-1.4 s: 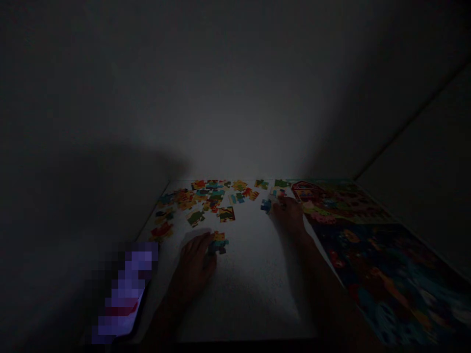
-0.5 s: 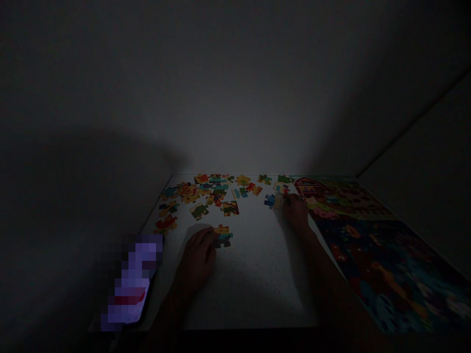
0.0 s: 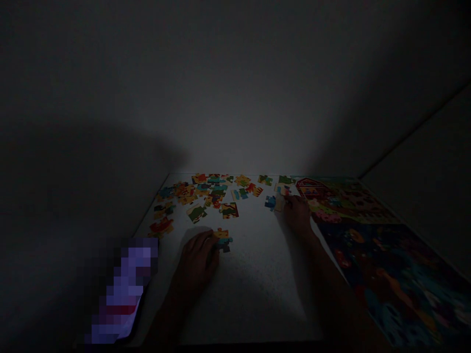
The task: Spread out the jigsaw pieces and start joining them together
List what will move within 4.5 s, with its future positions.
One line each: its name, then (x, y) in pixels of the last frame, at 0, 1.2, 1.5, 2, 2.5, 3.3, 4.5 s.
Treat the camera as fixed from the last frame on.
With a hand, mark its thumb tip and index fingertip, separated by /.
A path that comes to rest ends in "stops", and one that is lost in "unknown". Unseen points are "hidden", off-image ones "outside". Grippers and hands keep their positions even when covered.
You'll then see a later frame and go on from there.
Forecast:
teal and yellow jigsaw piece: (222, 240) (222, 247) (224, 248) (226, 251) stops
orange jigsaw piece: (280, 203) (281, 205) (281, 205) (241, 222) (235, 226) (233, 224) (227, 225)
left hand: (214, 251)/(219, 241) (216, 255)/(218, 243) (217, 256)/(219, 244) (219, 262)/(224, 251) (220, 262)/(224, 251) (221, 262)/(225, 248) (224, 263)/(228, 247)

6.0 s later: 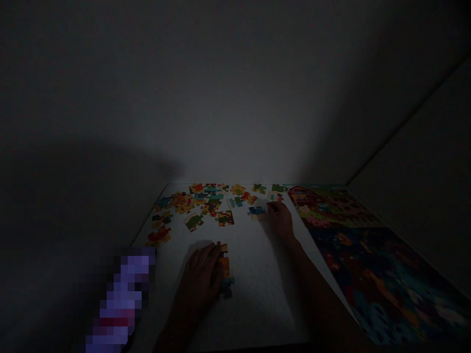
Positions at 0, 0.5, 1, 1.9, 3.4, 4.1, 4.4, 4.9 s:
green jigsaw piece: (194, 223) (194, 223) (194, 223) (194, 223) (219, 238) (221, 242) stops
green jigsaw piece with red and yellow stripes: (224, 218) (224, 218) (226, 220) (241, 220) (241, 220) (240, 219) (241, 221) (243, 216)
left hand: (218, 265)/(223, 248) (215, 262)/(223, 250) (214, 263)/(224, 250) (216, 269)/(224, 259) (218, 268)/(225, 256) (213, 227)/(220, 224) (208, 223)/(216, 220) (213, 225)/(221, 223)
right hand: (268, 207)/(264, 206) (254, 213)/(251, 210) (225, 226)/(228, 214) (192, 231)/(188, 218) (218, 236)/(212, 234) (242, 227)/(243, 214) (243, 228)/(245, 215) (245, 221)/(247, 211)

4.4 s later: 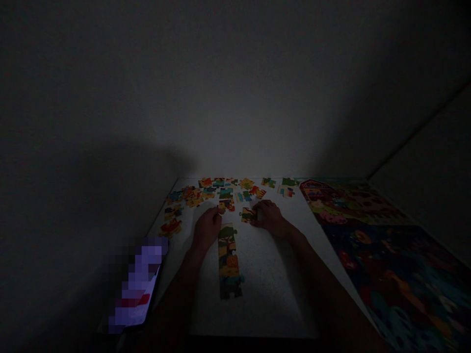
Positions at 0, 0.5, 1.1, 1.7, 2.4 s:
green jigsaw piece with red and yellow stripes: (249, 215) (250, 210) (285, 203) stops
left hand: (216, 216)/(224, 213) (221, 219)/(229, 217) (225, 221)/(232, 219) (225, 222)/(231, 226) (226, 222)/(231, 226)
right hand: (251, 222)/(253, 210) (252, 216)/(255, 205) (289, 196)/(289, 196) (258, 207)/(254, 206) (258, 207)/(254, 206)

